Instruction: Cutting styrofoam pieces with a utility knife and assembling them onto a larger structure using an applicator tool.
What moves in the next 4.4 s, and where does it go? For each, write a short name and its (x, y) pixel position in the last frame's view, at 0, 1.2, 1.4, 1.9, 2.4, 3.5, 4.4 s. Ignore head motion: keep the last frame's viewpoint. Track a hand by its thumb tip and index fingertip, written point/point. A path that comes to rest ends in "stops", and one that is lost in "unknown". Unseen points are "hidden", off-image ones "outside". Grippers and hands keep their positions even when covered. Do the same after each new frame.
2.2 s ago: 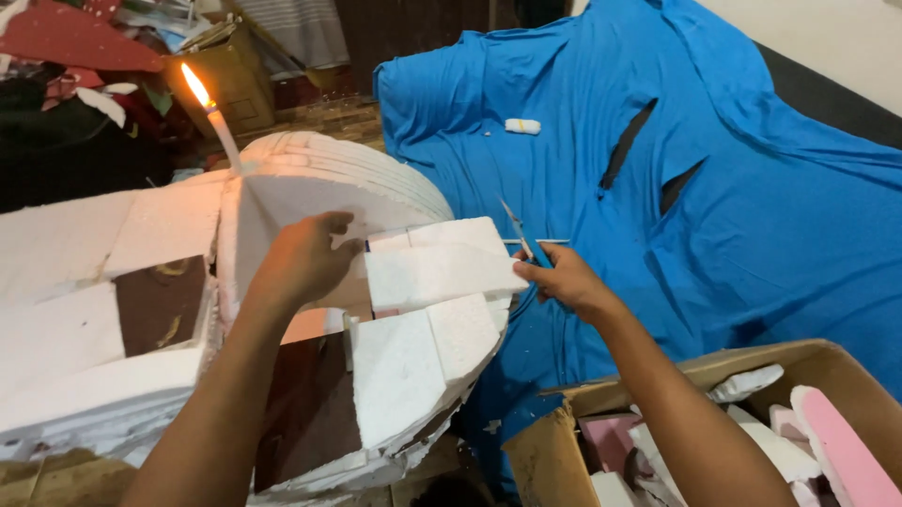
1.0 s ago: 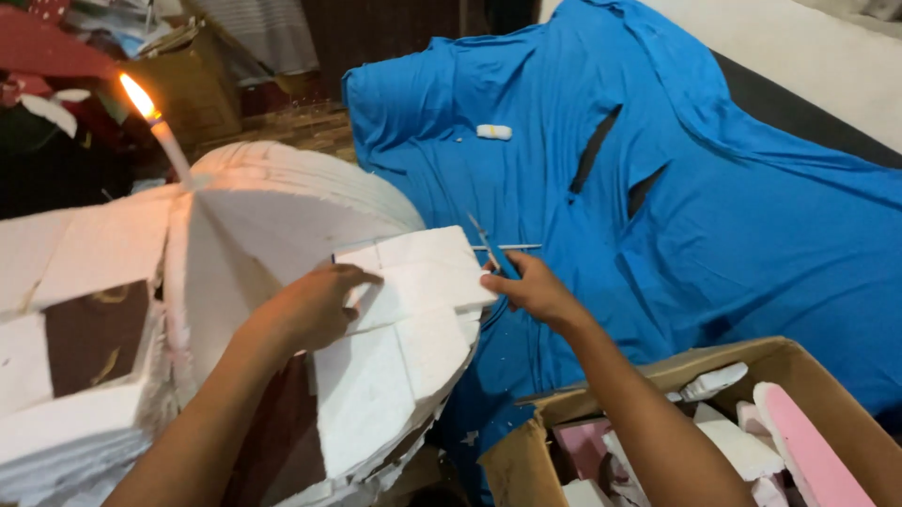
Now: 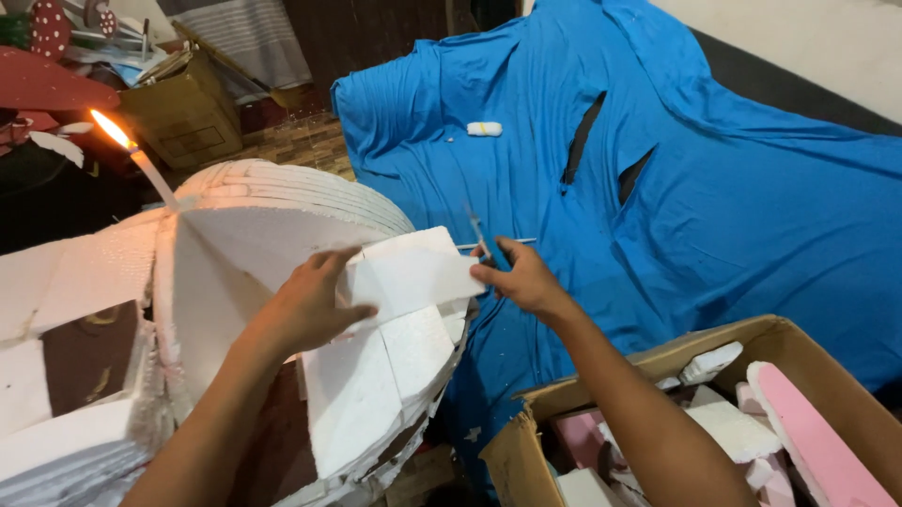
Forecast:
white rectangular styrofoam piece: (411, 283) (704, 441) (724, 461) (759, 481) (777, 487) outside (597, 476)
blue utility knife: (492, 248) outside outside outside outside outside outside
left hand: (373, 309)/(355, 250) (678, 432)/(652, 386) (714, 441)/(668, 407) (753, 456)/(699, 428) (776, 438)/(721, 411) outside (617, 455)/(581, 419)
right hand: (469, 271)/(475, 257) outside outside outside outside outside outside/(779, 456)

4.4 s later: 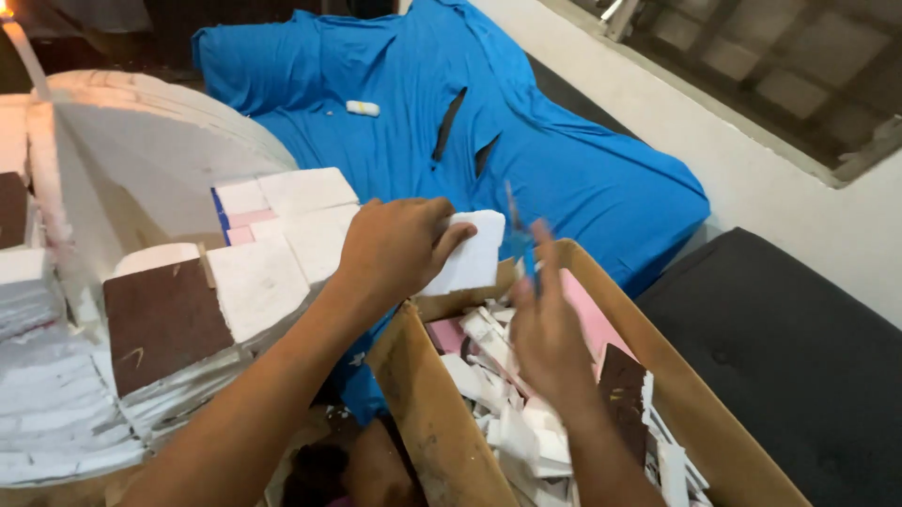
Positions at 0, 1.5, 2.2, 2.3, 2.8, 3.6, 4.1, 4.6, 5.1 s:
white rectangular styrofoam piece: (454, 253) (456, 260) (455, 263) (460, 266) (455, 263) (470, 274) (449, 246) (307, 190) (309, 194)
blue utility knife: (524, 253) (490, 272) (486, 290) (486, 281) (483, 287) (459, 314) (507, 241) (379, 181) (384, 189)
left hand: (465, 231)/(445, 227) (458, 240)/(453, 237) (454, 241)/(451, 237) (463, 250)/(460, 242) (461, 239)/(456, 231) (486, 242)/(481, 235) (467, 224)/(462, 213) (280, 203)/(270, 174) (285, 213)/(278, 183)
right hand: (523, 275)/(540, 224) (493, 305)/(495, 257) (487, 318)/(493, 282) (488, 308)/(491, 271) (485, 316)/(490, 283) (453, 334)/(459, 324) (470, 258)/(493, 252) (349, 183)/(362, 189) (367, 201)/(370, 198)

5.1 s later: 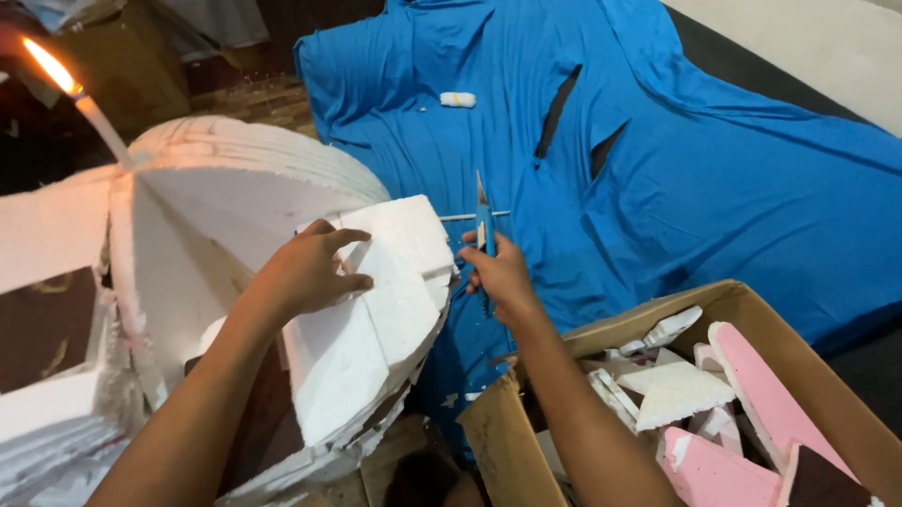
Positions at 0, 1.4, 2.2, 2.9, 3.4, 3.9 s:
right hand: (463, 249)/(466, 242) (464, 269)/(464, 254) (469, 261)/(468, 251) (464, 269)/(464, 255) (467, 268)/(466, 254) (466, 259)/(468, 251)

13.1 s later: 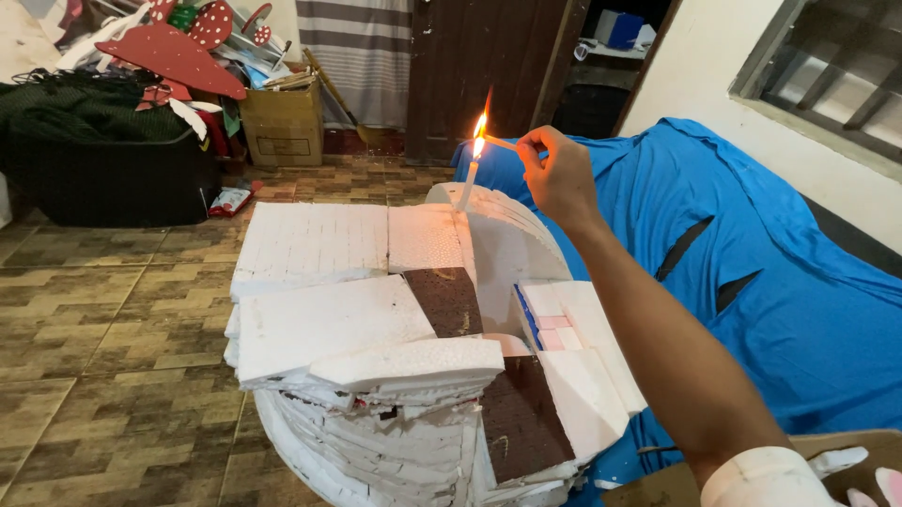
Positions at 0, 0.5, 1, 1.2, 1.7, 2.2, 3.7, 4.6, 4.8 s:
white rectangular styrofoam piece: (581, 323) (581, 323) (581, 323) (581, 323) (581, 323) (592, 319) outside outside outside
glue stick with burnt tip: (507, 145) (573, 174) (844, 439) outside outside outside outside outside outside
right hand: (525, 148)/(523, 146) (596, 181)/(593, 185) (886, 455)/outside outside outside outside outside outside outside

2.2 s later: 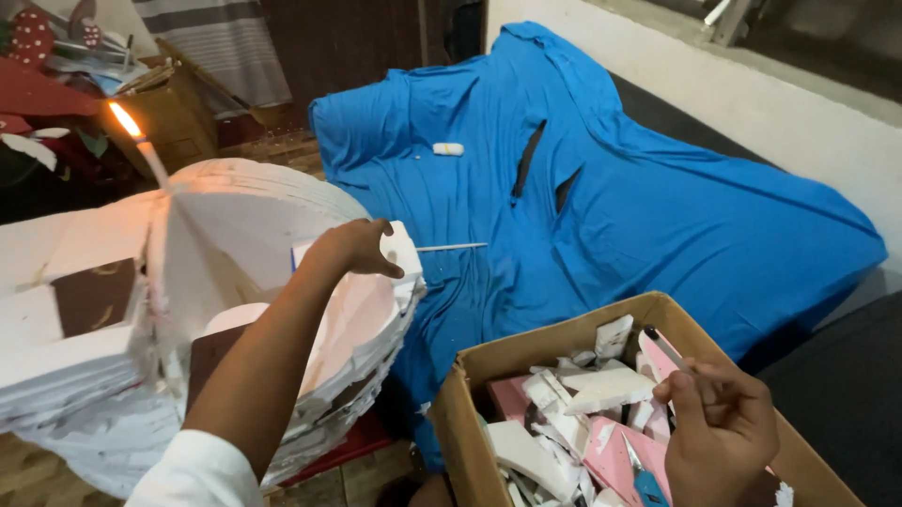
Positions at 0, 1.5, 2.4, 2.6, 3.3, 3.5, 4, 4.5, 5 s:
white rectangular styrofoam piece: (389, 256) outside outside outside outside outside outside outside outside
glue stick with burnt tip: (669, 353) outside outside outside outside outside outside outside outside
left hand: (398, 278)/(387, 234) outside outside outside outside outside outside outside outside
right hand: (679, 380)/(701, 372) outside outside outside outside outside outside outside outside

